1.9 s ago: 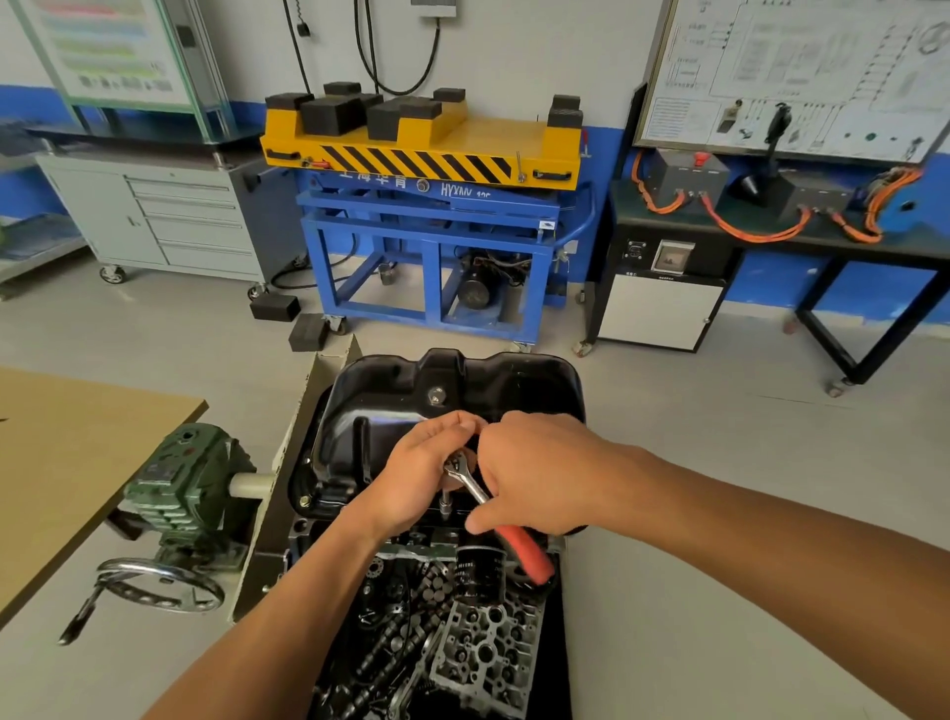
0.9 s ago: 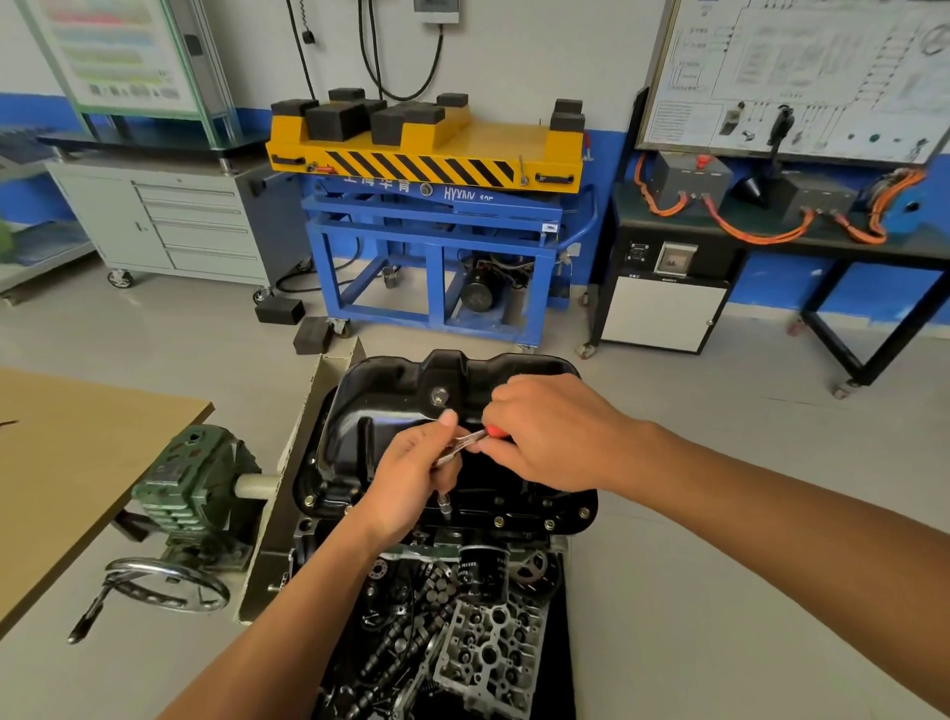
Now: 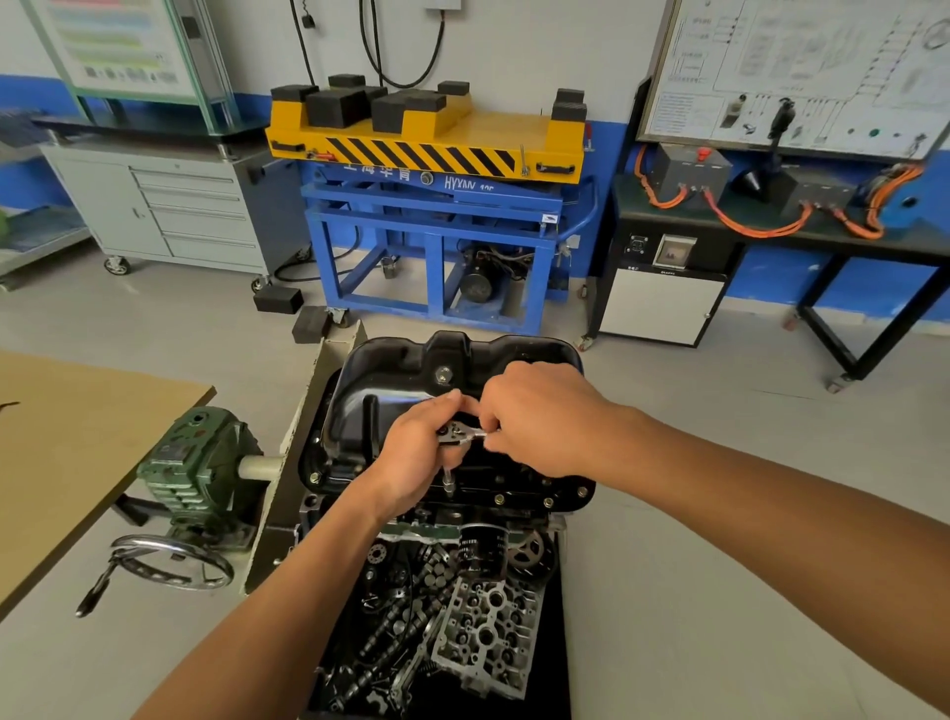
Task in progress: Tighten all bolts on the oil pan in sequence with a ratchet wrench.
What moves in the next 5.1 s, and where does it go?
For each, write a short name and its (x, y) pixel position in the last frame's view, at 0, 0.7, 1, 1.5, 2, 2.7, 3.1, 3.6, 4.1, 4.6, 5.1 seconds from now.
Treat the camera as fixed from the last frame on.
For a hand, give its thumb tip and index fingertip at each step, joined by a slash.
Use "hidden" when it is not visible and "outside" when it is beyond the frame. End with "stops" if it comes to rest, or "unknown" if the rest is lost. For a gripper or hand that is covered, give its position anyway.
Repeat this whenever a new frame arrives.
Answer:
red-handled ratchet wrench: (475, 434) (464, 407) (479, 440) (480, 490) (460, 411) (445, 401) (449, 399) (477, 465) (485, 453) (438, 408) (463, 408)
left hand: (457, 392)/(488, 420) (484, 409)/(494, 433) (476, 399)/(492, 418) (463, 402)/(484, 415) (469, 392)/(503, 415) (488, 429)/(506, 427) (456, 416)/(460, 423) (467, 381)/(464, 414) (457, 400)/(474, 410) (454, 389)/(478, 430) (434, 388)/(454, 427)
right hand: (487, 429)/(502, 437) (474, 402)/(467, 394) (476, 440)/(527, 447) (446, 488)/(494, 486) (483, 386)/(484, 395) (454, 390)/(440, 386) (457, 390)/(471, 389) (449, 473)/(521, 465) (479, 474)/(529, 453) (456, 398)/(450, 400) (475, 404)/(500, 409)

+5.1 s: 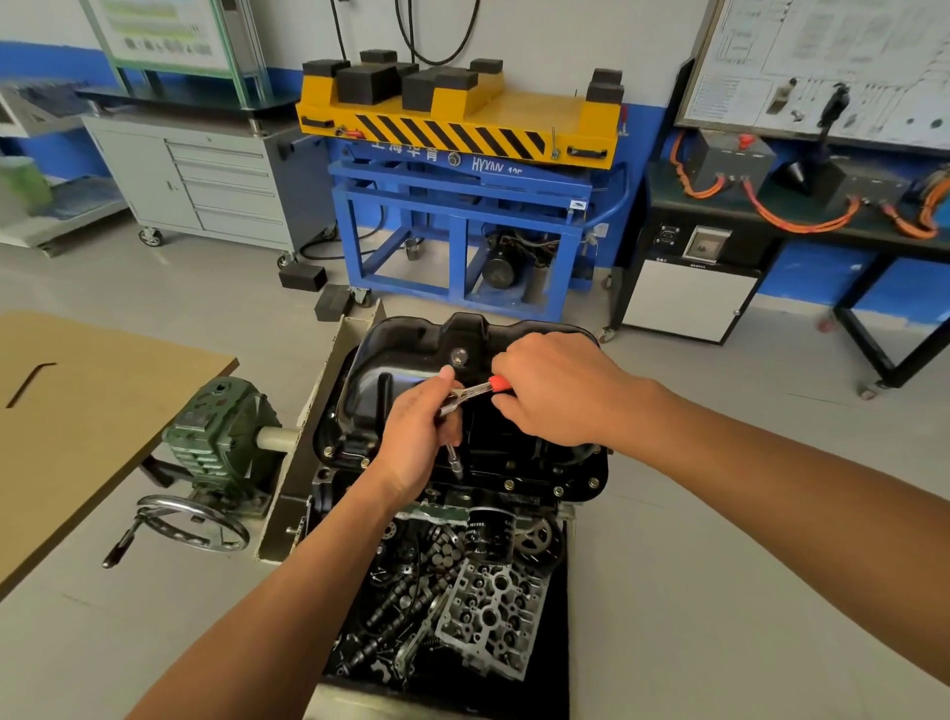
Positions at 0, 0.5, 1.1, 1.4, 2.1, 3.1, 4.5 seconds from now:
red-handled ratchet wrench: (478, 390) (460, 476) (498, 419) (453, 390) (487, 426) (491, 417) (502, 439)
left hand: (450, 369)/(468, 409) (460, 373)/(475, 396) (475, 385)/(508, 396) (488, 402)/(474, 437) (474, 375)/(495, 400) (500, 383)/(508, 412) (472, 382)/(495, 396)
right hand: (490, 388)/(515, 394) (428, 468)/(499, 487) (528, 402)/(536, 405) (480, 385)/(454, 379) (487, 429)/(532, 432) (524, 394)/(524, 400) (496, 448)/(543, 447)

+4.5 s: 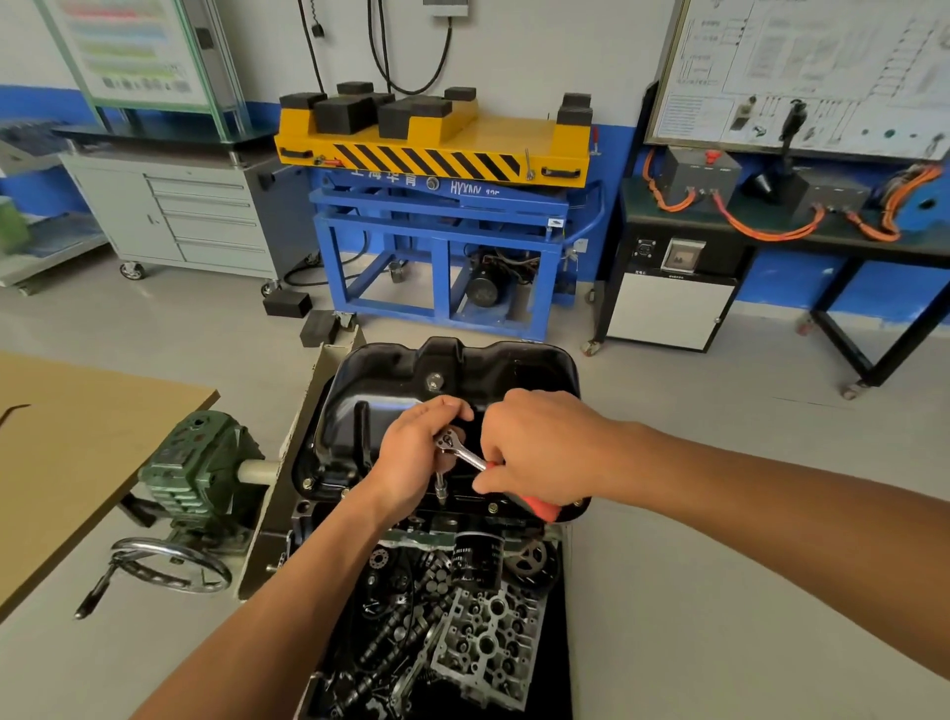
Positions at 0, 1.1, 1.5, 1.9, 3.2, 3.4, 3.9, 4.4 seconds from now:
red-handled ratchet wrench: (479, 463) (468, 416) (472, 474) (464, 451) (473, 434) (474, 464) (467, 430) (446, 412)
left hand: (448, 406)/(472, 419) (447, 397)/(444, 442) (453, 397)/(471, 417) (449, 406)/(476, 417) (446, 387)/(466, 426) (458, 384)/(472, 420) (460, 392)/(500, 416) (463, 393)/(482, 445)
right hand: (471, 473)/(517, 470) (480, 424)/(496, 420) (453, 479)/(508, 482) (491, 444)/(506, 454) (478, 431)/(517, 450) (458, 460)/(512, 474) (511, 415)/(475, 410) (478, 411)/(436, 387)

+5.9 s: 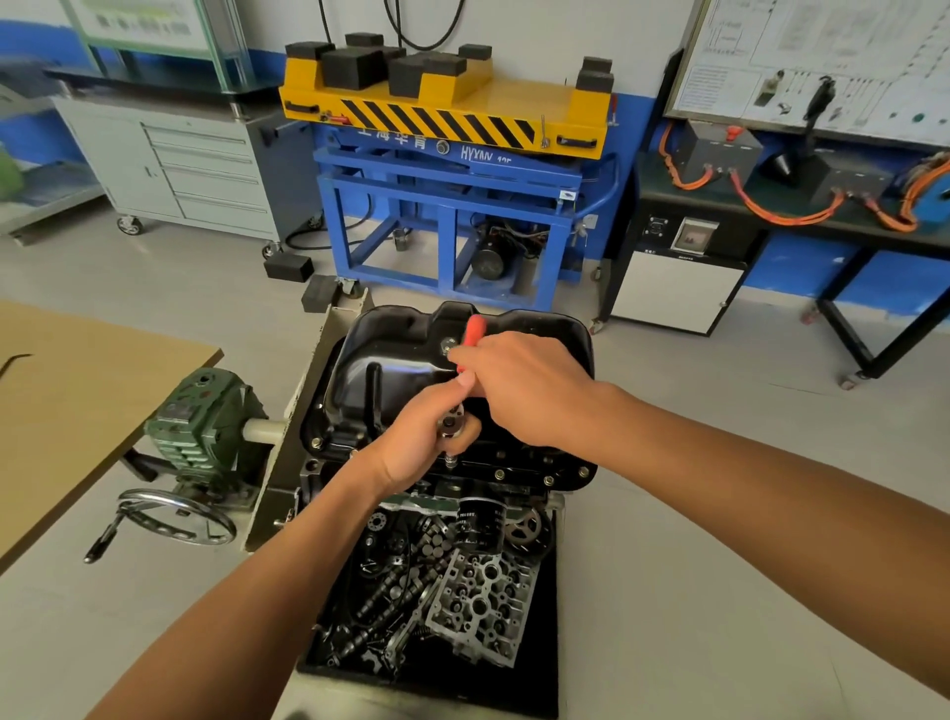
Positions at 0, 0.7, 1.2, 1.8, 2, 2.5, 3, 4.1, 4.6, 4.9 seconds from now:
red-handled ratchet wrench: (462, 377) (475, 407) (458, 475) (460, 393) (455, 392) (479, 399) (448, 492) (451, 392) (477, 426) (472, 453)
left hand: (471, 369)/(505, 401) (454, 358)/(476, 396) (472, 360)/(484, 404) (461, 357)/(496, 394) (461, 352)/(504, 371) (454, 359)/(475, 388) (465, 367)/(471, 407) (454, 363)/(481, 409) (457, 350)/(488, 387) (465, 361)/(484, 389)
right hand: (497, 376)/(464, 368) (480, 406)/(519, 421) (420, 469)/(480, 479) (497, 369)/(488, 382) (454, 379)/(478, 380) (484, 401)/(520, 408) (404, 475)/(460, 474) (448, 382)/(464, 372) (460, 428)/(506, 434) (439, 447)/(499, 455)

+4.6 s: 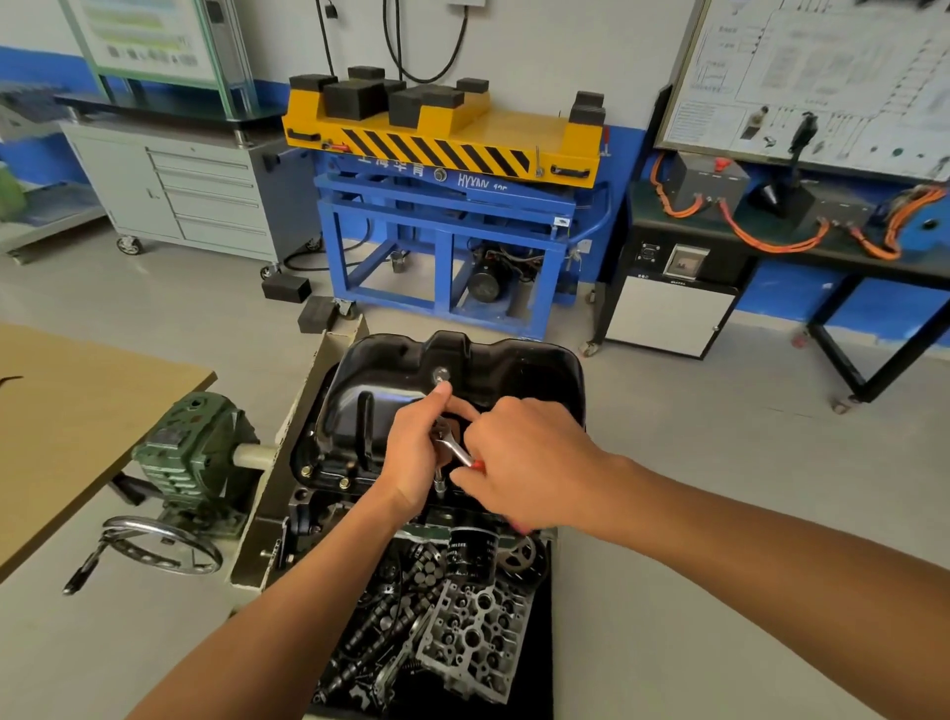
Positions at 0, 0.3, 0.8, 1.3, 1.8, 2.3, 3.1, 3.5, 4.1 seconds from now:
red-handled ratchet wrench: (468, 459) (463, 486) (478, 428) (458, 405) (482, 473) (495, 430) (476, 411) (493, 422) (491, 429)
left hand: (449, 382)/(480, 418) (457, 391)/(476, 419) (463, 388)/(493, 428) (477, 409)/(488, 450) (469, 392)/(469, 426) (465, 386)/(483, 415) (479, 417)/(499, 430) (461, 399)/(459, 450) (468, 400)/(470, 433)
right hand: (450, 461)/(496, 468) (429, 481)/(489, 490) (503, 415)/(506, 422) (477, 413)/(455, 385) (469, 485)/(531, 503) (501, 419)/(535, 428) (484, 408)/(492, 389) (480, 433)/(526, 413) (486, 434)/(522, 426)

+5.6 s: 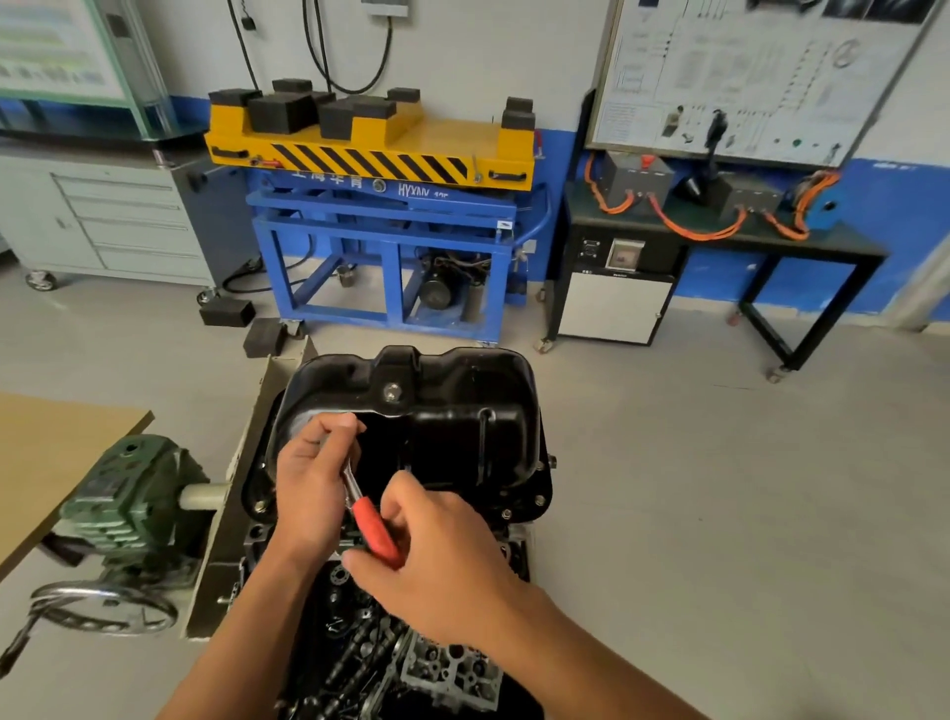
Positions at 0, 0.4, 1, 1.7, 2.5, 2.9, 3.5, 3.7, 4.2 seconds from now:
red-handled ratchet wrench: (361, 503) (369, 448) (370, 418) (337, 515) (362, 439) (353, 435) (350, 533) (348, 520) (362, 449)
left hand: (347, 417)/(365, 433) (328, 422)/(347, 418) (393, 426)/(389, 436) (344, 405)/(375, 435) (329, 413)/(371, 439) (341, 415)/(372, 455) (345, 407)/(360, 450) (326, 401)/(350, 442) (322, 408)/(367, 426)
right hand: (340, 557)/(386, 527) (392, 461)/(404, 452) (393, 396)/(371, 392) (286, 543)/(367, 521) (385, 417)/(386, 413) (371, 422)/(371, 421) (312, 513)/(381, 514) (315, 508)/(382, 506) (377, 436)/(393, 438)

